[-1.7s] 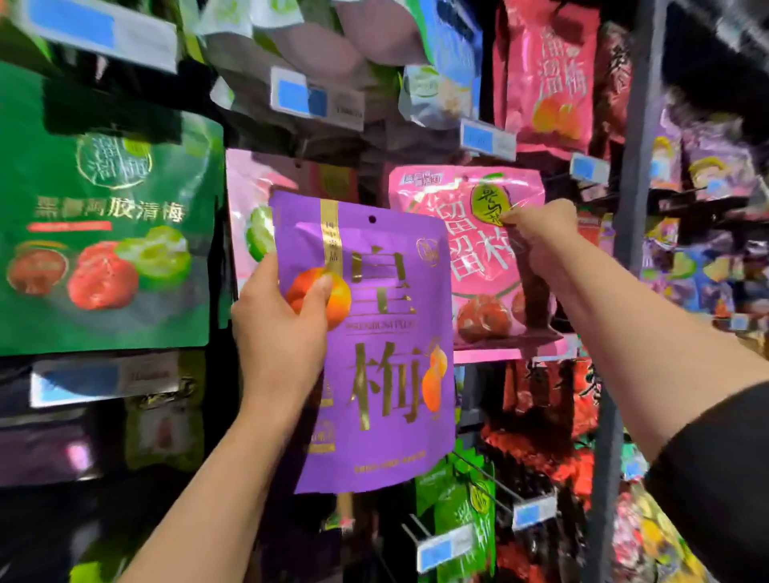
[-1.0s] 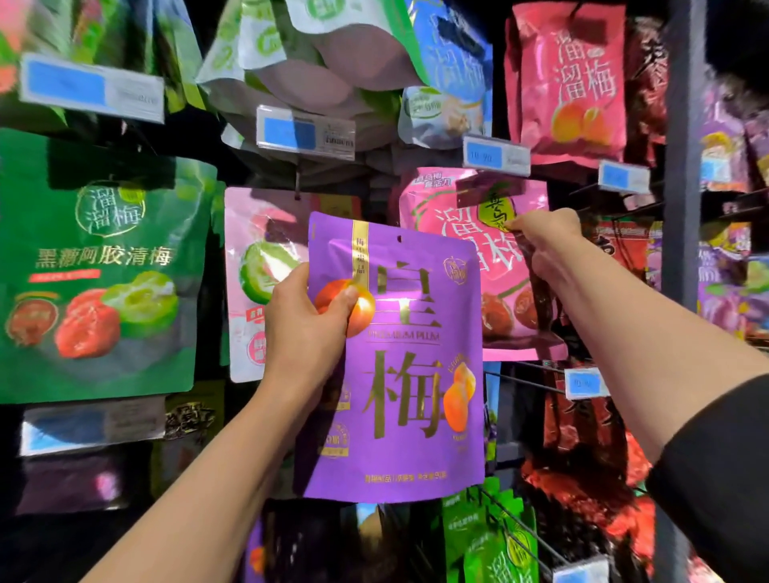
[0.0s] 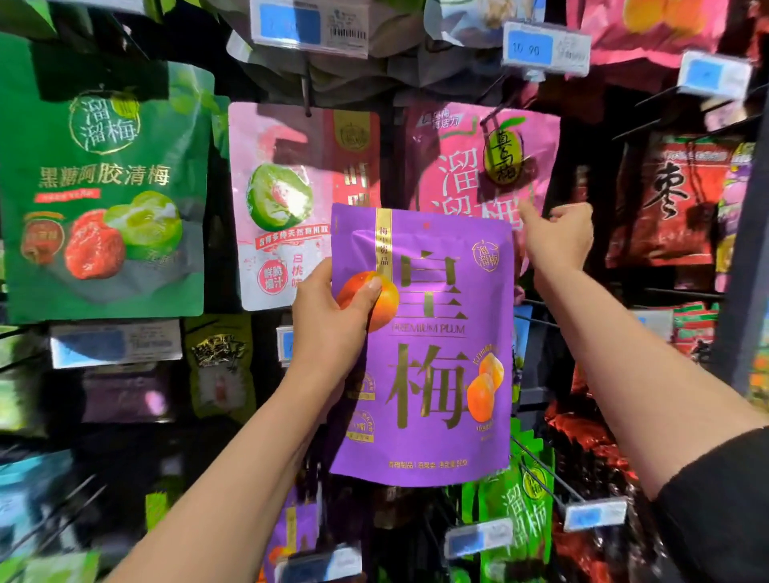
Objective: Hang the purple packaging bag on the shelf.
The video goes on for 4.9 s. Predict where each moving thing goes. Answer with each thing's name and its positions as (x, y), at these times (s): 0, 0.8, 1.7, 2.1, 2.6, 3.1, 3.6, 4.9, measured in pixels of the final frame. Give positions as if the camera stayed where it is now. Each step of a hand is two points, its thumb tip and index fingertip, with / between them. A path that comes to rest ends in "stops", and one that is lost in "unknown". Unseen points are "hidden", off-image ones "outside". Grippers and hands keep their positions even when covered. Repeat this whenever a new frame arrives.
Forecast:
pink plum snack bag: (481, 186) (449, 296) hidden hidden hidden hidden hidden hidden
purple plum snack bag: (423, 349) outside outside outside outside outside outside (321, 568)
left hand: (378, 277)/(372, 261) outside outside/(282, 581) outside/(288, 574) outside/(289, 575) outside/(289, 581) outside/(287, 576) outside
right hand: (524, 200)/(554, 215) outside outside outside outside outside outside/(341, 579) outside

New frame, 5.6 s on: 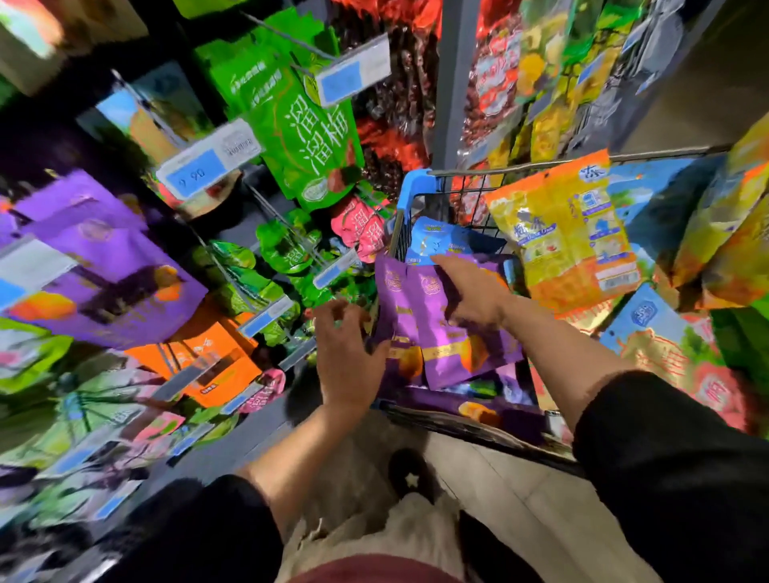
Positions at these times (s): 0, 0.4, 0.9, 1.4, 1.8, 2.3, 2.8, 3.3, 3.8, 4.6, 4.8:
purple plum snack bag: (463, 331) (469, 318) (312, 307) (113, 419) (70, 407) (70, 381) (69, 356) outside stops
purple plum snack bag: (400, 322) (405, 314) (259, 341) (39, 507) (22, 541) (61, 491) (98, 457) (151, 427) (203, 361) (178, 311) (175, 305)
left hand: (387, 348)/(364, 327) (385, 322)/(376, 317) (162, 296)/(161, 281) outside outside outside outside outside/(6, 468) (13, 375)/(10, 357) outside outside
right hand: (448, 323)/(438, 261) (453, 291)/(475, 281) (323, 191)/(342, 205) (134, 311)/(156, 294) (93, 306)/(114, 295) (98, 280)/(114, 278) (102, 267)/(116, 264) (89, 293)/(116, 307) (108, 337)/(98, 332) (99, 284)/(91, 278) (107, 278)/(92, 272)

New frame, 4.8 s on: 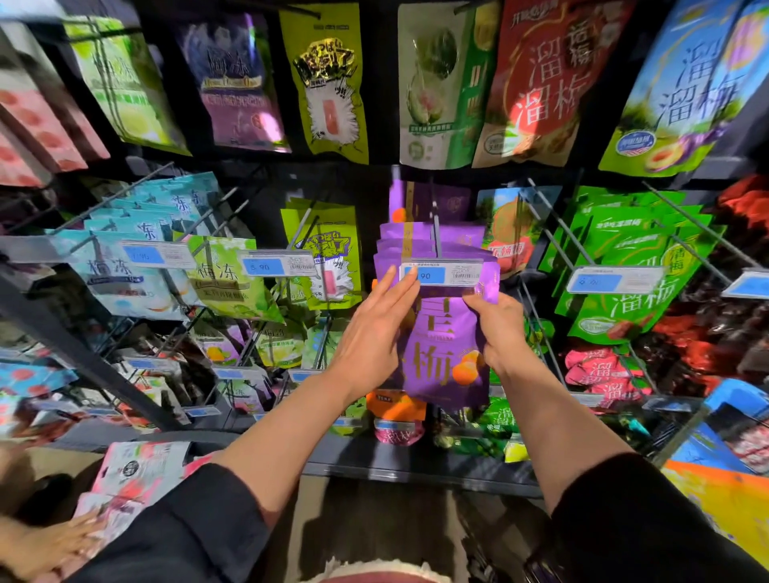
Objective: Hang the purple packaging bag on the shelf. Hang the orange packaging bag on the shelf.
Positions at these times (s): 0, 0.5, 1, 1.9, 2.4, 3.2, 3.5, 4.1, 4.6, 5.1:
purple plum snack bag: (442, 334) (440, 307) (414, 288) stops
orange and yellow jelly bag: (727, 507) (727, 507) (727, 507) (744, 542) (727, 536) outside outside (645, 380) (488, 362) (453, 380)
blue bayberry snack bag: hidden hidden hidden outside outside outside outside outside (681, 418) (571, 386)
left hand: (384, 329)/(412, 274) (382, 330)/(414, 275) (486, 390)/(490, 348) outside/(717, 550) outside/(703, 530) outside outside (707, 462)/(696, 433) (476, 391)/(471, 357) (433, 386)/(441, 379)
right hand: (461, 300)/(460, 292) (461, 267)/(459, 272) (556, 388)/(560, 379) outside outside outside outside outside outside (612, 354)/(619, 364)

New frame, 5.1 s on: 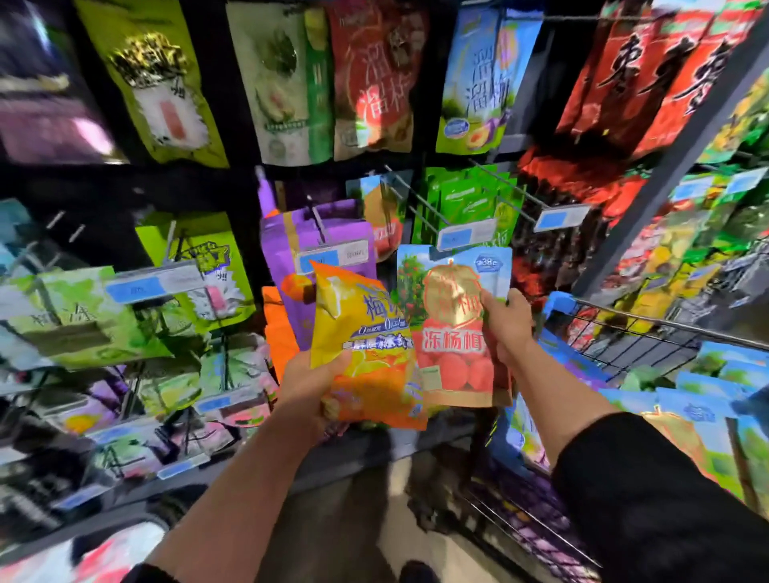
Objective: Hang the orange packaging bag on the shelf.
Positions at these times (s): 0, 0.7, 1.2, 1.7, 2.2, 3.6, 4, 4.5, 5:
orange and yellow jelly bag: (367, 349) (385, 331) (381, 328) (378, 328) (397, 335) (421, 340) (425, 334) (416, 336) (424, 273)
blue bayberry snack bag: (457, 325) (472, 319) (462, 313) (459, 309) (460, 307) (468, 306) (474, 309) (450, 271) (426, 260)
left hand: (351, 356)/(356, 347) (372, 339)/(375, 330) (367, 334)/(370, 327) (365, 338)/(368, 330) (384, 341)/(391, 332) (409, 345)/(412, 338) (411, 340)/(416, 333) (408, 343)/(408, 333) (408, 278)/(401, 276)
right hand: (478, 292)/(484, 298) (486, 283)/(485, 277) (477, 284)/(478, 281) (476, 281)/(476, 273) (476, 283)/(476, 277) (469, 269)/(477, 262) (466, 267)/(469, 261) (458, 257)/(476, 257) (442, 258)/(448, 245)

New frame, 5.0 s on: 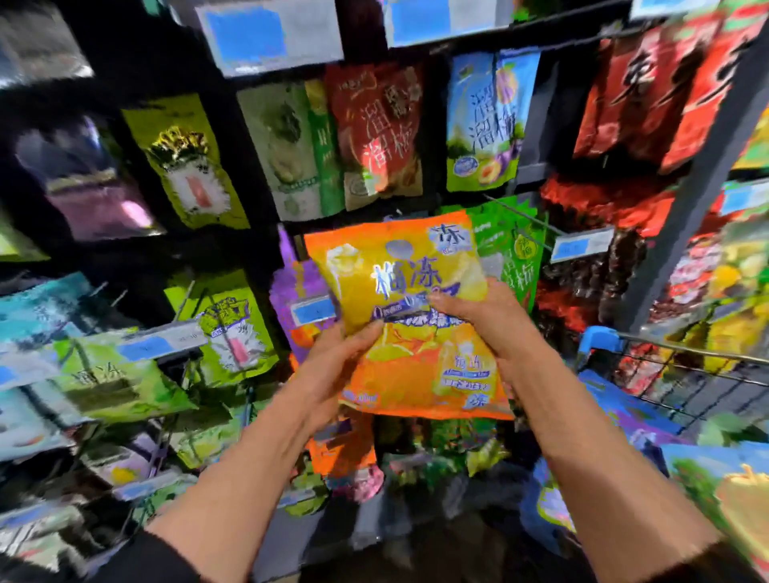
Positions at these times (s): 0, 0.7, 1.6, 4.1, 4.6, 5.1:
orange and yellow jelly bag: (411, 319) (107, 224) outside hidden hidden outside
left hand: (392, 325)/(392, 323) (83, 222)/(41, 204) outside unknown
right hand: (429, 301)/(432, 287) (169, 24)/(198, 60) outside unknown

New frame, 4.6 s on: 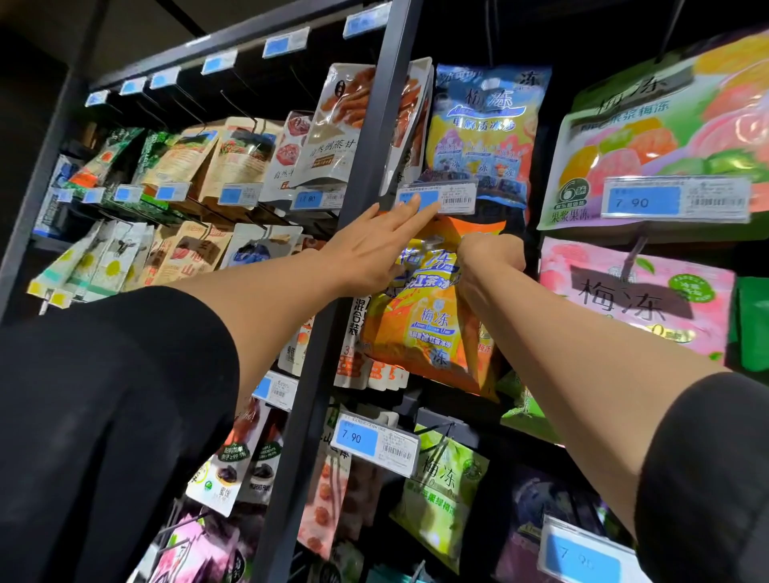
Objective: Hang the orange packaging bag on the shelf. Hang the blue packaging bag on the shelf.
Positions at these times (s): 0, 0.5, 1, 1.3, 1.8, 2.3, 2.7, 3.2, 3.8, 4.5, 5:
orange and yellow jelly bag: hidden (437, 302) (447, 310) (442, 319) (486, 320) hidden hidden hidden hidden hidden hidden
left hand: (403, 264)/(434, 198) (427, 253)/(421, 220) (424, 262)/(415, 256) (409, 276)/(422, 250) (491, 360)/(493, 293) unknown

